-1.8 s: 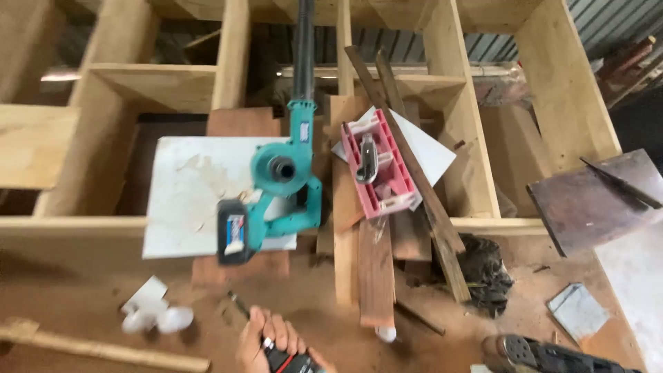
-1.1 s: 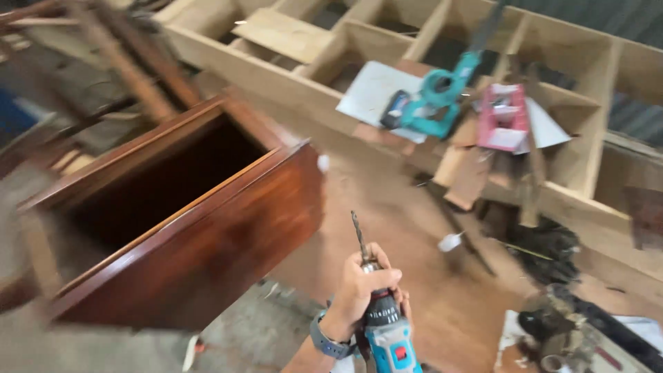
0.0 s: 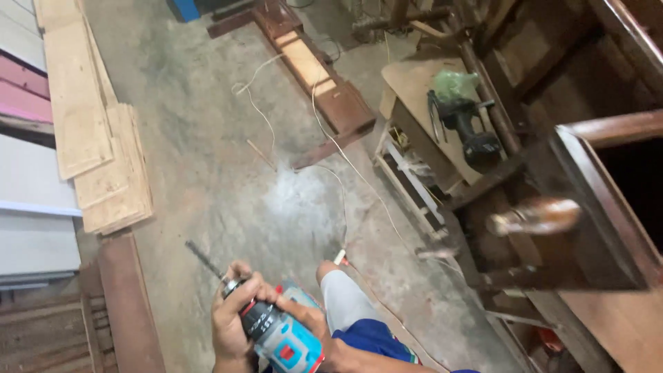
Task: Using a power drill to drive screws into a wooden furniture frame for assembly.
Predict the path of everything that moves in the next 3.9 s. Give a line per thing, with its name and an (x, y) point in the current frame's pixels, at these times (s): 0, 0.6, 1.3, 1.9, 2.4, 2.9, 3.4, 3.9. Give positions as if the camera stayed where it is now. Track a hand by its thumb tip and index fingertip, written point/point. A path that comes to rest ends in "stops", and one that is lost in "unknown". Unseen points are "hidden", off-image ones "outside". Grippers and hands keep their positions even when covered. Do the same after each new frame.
blue and grey cordless drill: (285, 343) (288, 119) (377, 24) outside outside outside outside outside
left hand: (254, 283)/(248, 277) (295, 65)/(282, 63) outside outside outside outside outside outside
right hand: (282, 305)/(274, 302) (293, 120)/(303, 103) (364, 20)/(403, 11) outside outside outside outside outside

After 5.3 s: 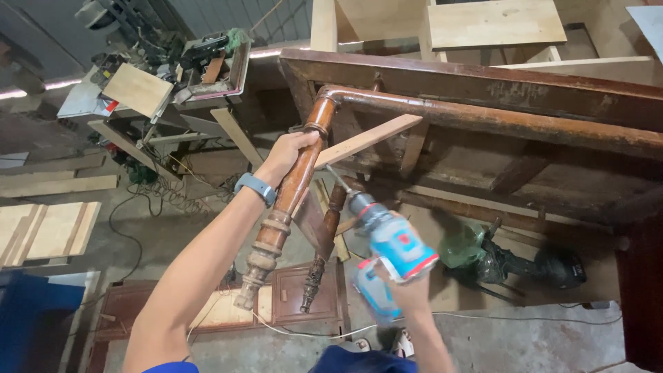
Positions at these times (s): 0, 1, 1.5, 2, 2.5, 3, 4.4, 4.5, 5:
blue and grey cordless drill: (398, 249) (352, 271) (404, 246) (329, 277) (389, 258) (353, 260) (420, 285) (415, 275) (389, 268)
left hand: (317, 136)/(312, 150) (316, 137)/(310, 150) (319, 138)/(313, 152) (317, 138)/(313, 151) (316, 138)/(312, 150) (316, 140)/(311, 153) (316, 150)/(320, 135) (323, 171)/(323, 152) (312, 149)/(311, 118)
right hand: (370, 263)/(394, 223) (357, 263)/(360, 242) (380, 264)/(394, 218) (323, 271)/(343, 241) (368, 267)/(380, 248) (364, 259)/(362, 221) (387, 287)/(404, 264) (384, 285)/(400, 261) (367, 276)/(390, 235)

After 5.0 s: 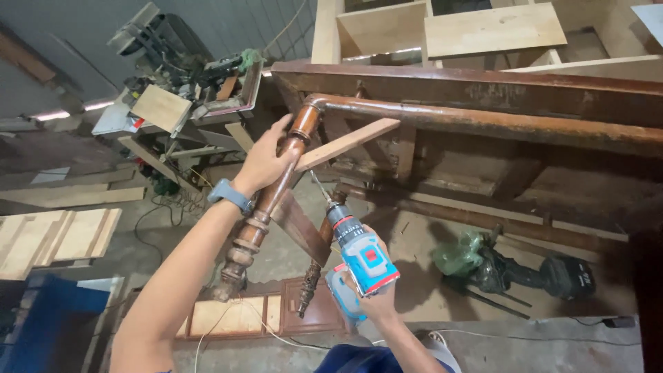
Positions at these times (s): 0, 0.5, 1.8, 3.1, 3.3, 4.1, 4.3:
blue and grey cordless drill: (365, 262) (351, 265) (334, 267) (335, 265) (370, 255) (412, 271) (426, 240)
left hand: (294, 148)/(295, 120) (304, 130)/(303, 141) (301, 131)/(298, 142) (300, 131)/(298, 139) (300, 131)/(296, 141) (317, 151)/(317, 148) (348, 134)/(345, 138)
right hand: (342, 270)/(366, 229) (330, 269)/(357, 232) (327, 265)/(345, 230) (331, 261)/(340, 232) (341, 265)/(361, 235) (379, 268)/(387, 254) (395, 241)/(431, 217)

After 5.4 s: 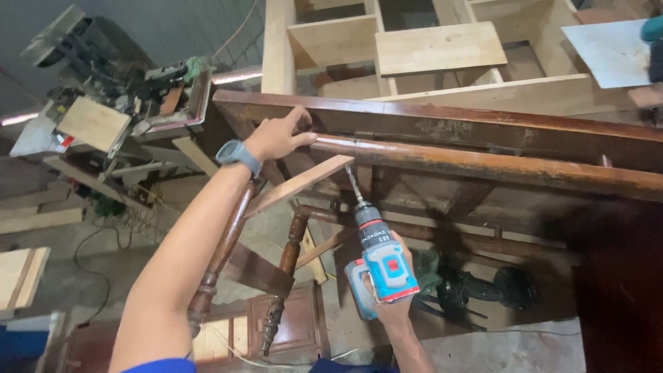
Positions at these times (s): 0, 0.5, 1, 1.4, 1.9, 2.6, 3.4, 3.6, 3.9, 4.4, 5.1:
blue and grey cordless drill: (386, 269) (395, 271) (393, 270) (390, 273) (397, 271) (372, 276) (401, 259) (398, 262) (383, 262) (362, 276) (364, 275)
left hand: (315, 137)/(308, 126) (316, 137)/(278, 142) (315, 132)/(281, 147) (311, 122)/(283, 149) (309, 123)/(284, 150) (310, 123)/(285, 149) stops
right hand: (366, 272)/(393, 239) (370, 274)/(399, 239) (371, 272)/(397, 237) (372, 274)/(394, 241) (373, 273)/(399, 235) (359, 271)/(386, 237) (374, 271)/(396, 236) (372, 272)/(388, 250) (371, 267)/(392, 228) (351, 273)/(376, 241) (351, 273)/(377, 239)

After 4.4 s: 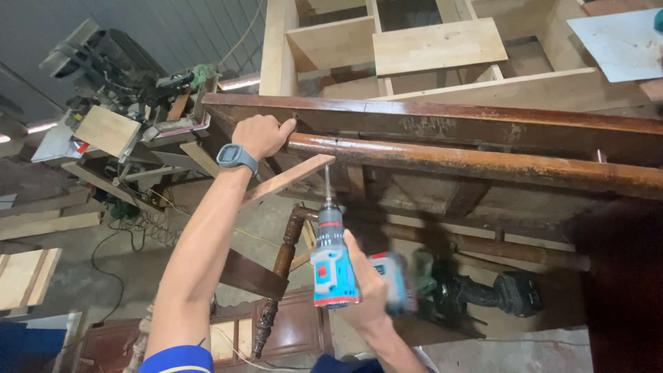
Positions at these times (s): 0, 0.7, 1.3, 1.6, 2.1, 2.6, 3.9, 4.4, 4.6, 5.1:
blue and grey cordless drill: (339, 274) (341, 272) (339, 271) (354, 252) (356, 268) (403, 226) (329, 269) (412, 257) (410, 331) outside
left hand: (291, 121)/(269, 145) (293, 118)/(271, 142) (292, 118)/(270, 143) (294, 116)/(272, 142) (292, 117)/(271, 142) (295, 122)/(280, 140) (292, 119)/(276, 142) (294, 114)/(278, 126) (293, 110)/(280, 119) (303, 232)/(325, 253)
right hand: (329, 271)/(353, 238) (329, 271)/(354, 236) (360, 272)/(358, 237) (332, 279)/(365, 215) (333, 268)/(366, 241) (374, 268)/(394, 227) (316, 264)/(336, 238) (380, 277)/(393, 252) (375, 327)/(385, 309) outside

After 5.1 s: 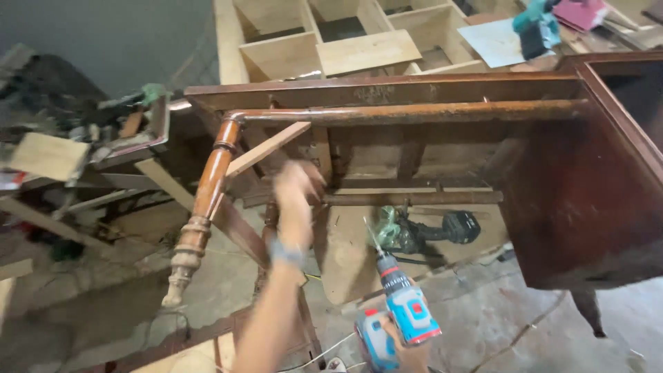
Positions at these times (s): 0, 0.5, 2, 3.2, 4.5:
blue and grey cordless drill: (406, 313) (379, 264) (337, 208) (363, 211) (348, 270)
left hand: (298, 168)/(317, 182) (284, 115)/(275, 112) (300, 106)/(280, 127) (298, 108)/(285, 127) (331, 189)/(317, 187)
right hand: (382, 315)/(403, 295) (358, 272)/(380, 234) (319, 209)/(340, 182) (341, 225)/(360, 202) (351, 294)/(348, 244)

